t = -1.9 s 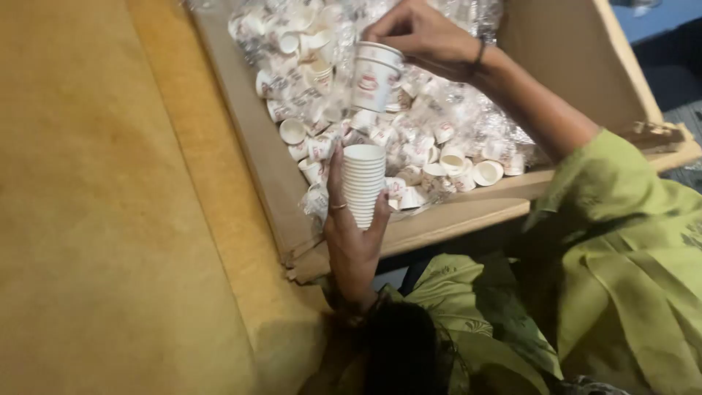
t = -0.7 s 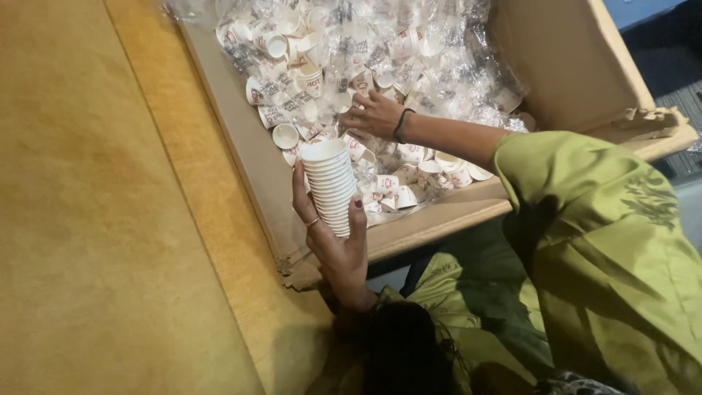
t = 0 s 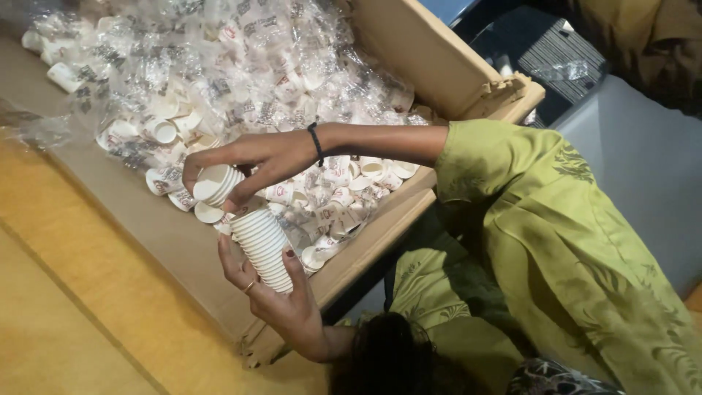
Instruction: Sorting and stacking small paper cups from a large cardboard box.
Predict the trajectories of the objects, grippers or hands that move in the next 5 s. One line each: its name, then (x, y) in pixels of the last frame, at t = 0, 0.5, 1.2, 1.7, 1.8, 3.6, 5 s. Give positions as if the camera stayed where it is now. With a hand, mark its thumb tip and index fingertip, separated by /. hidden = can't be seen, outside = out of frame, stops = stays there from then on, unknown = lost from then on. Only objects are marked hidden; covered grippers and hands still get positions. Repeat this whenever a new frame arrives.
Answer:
tall stack of white paper cups: (264, 250) (251, 250) (254, 245) (254, 248) (257, 238) (539, 194) (514, 202)
left hand: (285, 247)/(220, 239) (274, 260)/(208, 258) (278, 258)/(214, 252) (280, 263)/(213, 256) (275, 258)/(205, 246) (221, 101)/(220, 104) (264, 93)/(258, 94)
right hand: (225, 208)/(186, 186) (262, 186)/(262, 176) (308, 236)/(305, 214) (213, 161)/(179, 125) (218, 151)/(217, 144) (533, 182)/(487, 184) (519, 180)/(474, 174)

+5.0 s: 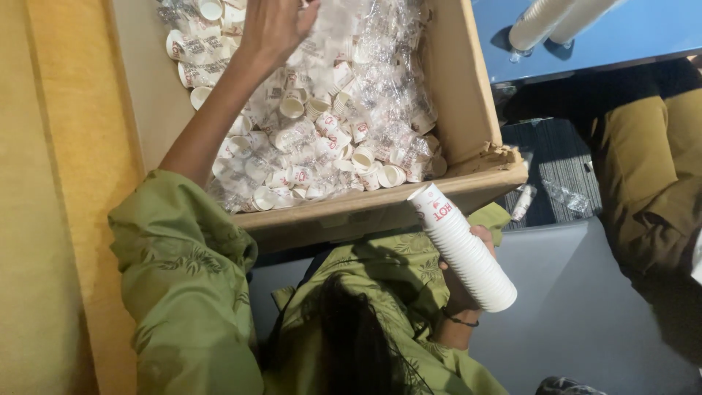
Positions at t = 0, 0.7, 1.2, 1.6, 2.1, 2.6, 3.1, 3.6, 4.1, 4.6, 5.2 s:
tall stack of white paper cups: (462, 248) (479, 249) (473, 227) (480, 218) (481, 214) (477, 204) (493, 150) (466, 138) (468, 136) (466, 129) (478, 133)
clear plastic cup sleeve: hidden (481, 146) (489, 106) (503, 107) (501, 111) (495, 122) (493, 124) (465, 129) (467, 130) (465, 125) (480, 129)
left hand: (315, 2)/(309, 0) (447, 171)/(453, 158) (449, 195)/(472, 180) (462, 185)/(470, 160) (456, 193)/(464, 179) (453, 198)/(478, 182) (439, 196)/(469, 182) (425, 225)/(462, 197) (441, 202)/(480, 158) (434, 197)/(473, 166) (444, 181)/(478, 175)
right hand: (479, 231)/(446, 202) (493, 248)/(486, 225) (446, 249)/(475, 199) (438, 245)/(495, 197) (436, 237)/(500, 195) (445, 240)/(492, 204) (480, 186)/(501, 186) (479, 180)/(500, 163) (464, 192)/(482, 189) (484, 222)/(477, 218) (453, 308)/(476, 301)

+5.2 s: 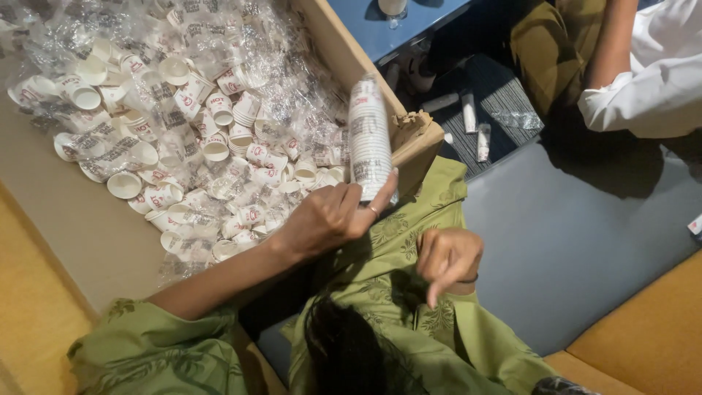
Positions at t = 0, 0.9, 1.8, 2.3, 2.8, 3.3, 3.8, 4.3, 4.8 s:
tall stack of white paper cups: (370, 140) outside outside stops
clear plastic cup sleeve: (370, 136) outside outside stops
short stack of white paper cups: hidden hidden hidden (234, 79) (149, 109) (145, 134) (176, 96) (183, 76) (194, 70)
small bunch of nested paper cups: hidden hidden hidden hidden hidden hidden hidden (229, 41) (215, 58)
left hand: (370, 188)/(394, 172) (309, 360)/(284, 334) (244, 137)/(237, 116) (240, 88)/(225, 63) (171, 112)/(137, 94) (158, 134)/(137, 144) (189, 102)/(161, 94) (196, 95)/(166, 65) (212, 83)/(163, 45)
right hand: (436, 295)/(455, 277) (411, 3)/outside (235, 68)/(250, 59) (274, 123)/(247, 126) (267, 102)/(240, 76) (274, 97)/(261, 86) (270, 81)/(257, 61) (241, 58)/(252, 37) (220, 50)/(233, 50)

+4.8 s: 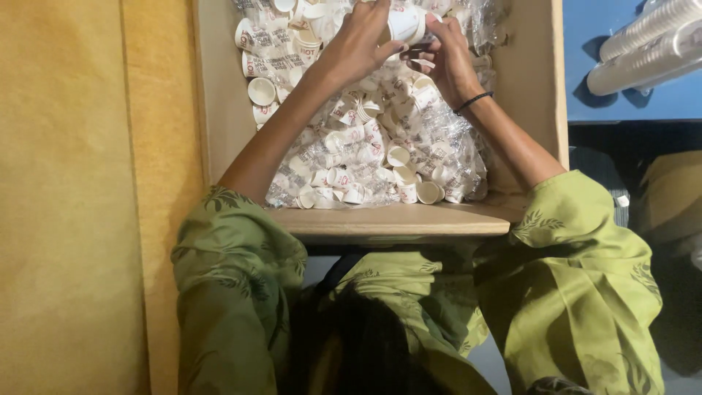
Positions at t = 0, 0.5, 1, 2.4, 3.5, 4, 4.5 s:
short stack of white paper cups: (399, 25) (403, 31) (395, 17) (410, 18) (446, 39) (452, 23) (431, 39)
left hand: (403, 46)/outside (395, 52)/(371, 47) (389, 40)/outside (405, 38)/(389, 6) (442, 70)/(452, 10) (378, 101)/(376, 94) (339, 90)/(345, 87)
right hand: (430, 23)/(435, 28) (437, 79)/(434, 66) (423, 88)/(424, 67) (382, 138)/(378, 114) (454, 27)/(447, 31) outside/(474, 4) (442, 17)/(449, 16)

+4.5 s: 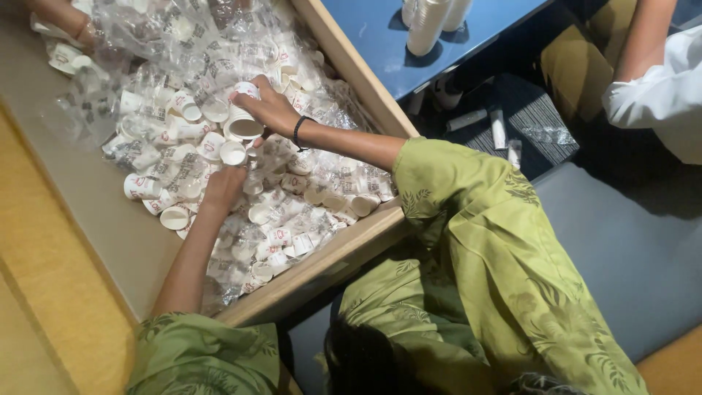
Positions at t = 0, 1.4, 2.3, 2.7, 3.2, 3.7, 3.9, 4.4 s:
short stack of white paper cups: (246, 112) (328, 152) (351, 131) (345, 136) (342, 135) (347, 136) (348, 136) (355, 129)
white paper cup with red print: hidden hidden (283, 98) (333, 140) hidden hidden hidden hidden
white paper cup with red print: hidden hidden hidden hidden hidden (301, 134) (301, 134) (309, 106)
left hand: (234, 181)/(238, 175) (274, 191)/(273, 185) (274, 117)/(272, 106) (329, 172)/(335, 156) (305, 137)/(308, 131) (297, 179)/(299, 153) (295, 175)/(303, 158) (306, 125)/(316, 109)
right hand: (235, 97)/(250, 86) (332, 142)/(326, 126) (372, 123)/(360, 118) (370, 122)/(345, 123) (373, 129)/(350, 124) (374, 123)/(353, 121) (375, 123)/(354, 121) (381, 124)/(364, 118)

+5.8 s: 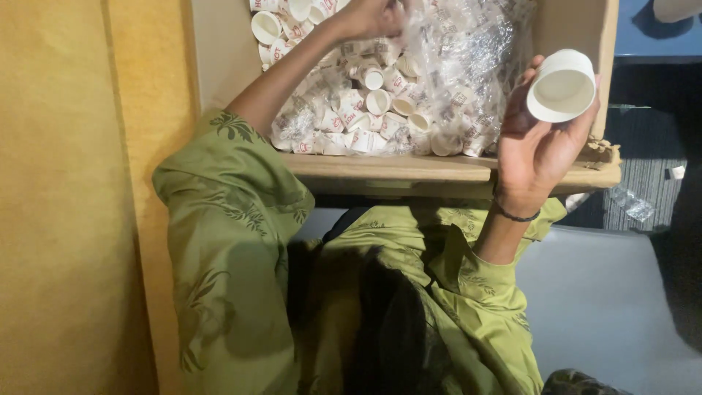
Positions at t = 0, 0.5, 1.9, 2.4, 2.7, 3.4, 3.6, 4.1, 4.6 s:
short stack of white paper cups: (563, 86) (554, 86) (548, 90) (563, 87) (566, 83) (572, 92) (570, 89) (561, 96) (528, 104)
small bunch of nested paper cups: hidden hidden (394, 51) (536, 16) (552, 85) hidden hidden hidden hidden
nested pair of paper cups: hidden hidden hidden hidden hidden (422, 87) (422, 94) (566, 67) (560, 92)
left hand: (400, 26)/(406, 15) (372, 66)/(410, 52) (383, 70)/(396, 36) (542, 15)/(564, 8) (567, 104)/(585, 22) (409, 99)/(437, 88) (417, 94)/(428, 93) (544, 41)/(571, 3) (512, 71)/(558, 33)
right hand: (602, 93)/(573, 66) (593, 89)/(559, 60) (588, 87)/(559, 67) (603, 99)/(591, 76) (595, 97)/(586, 84) (625, 98)/(611, 71) (622, 91)/(604, 69) (610, 96)/(599, 69) (612, 96)/(583, 72)

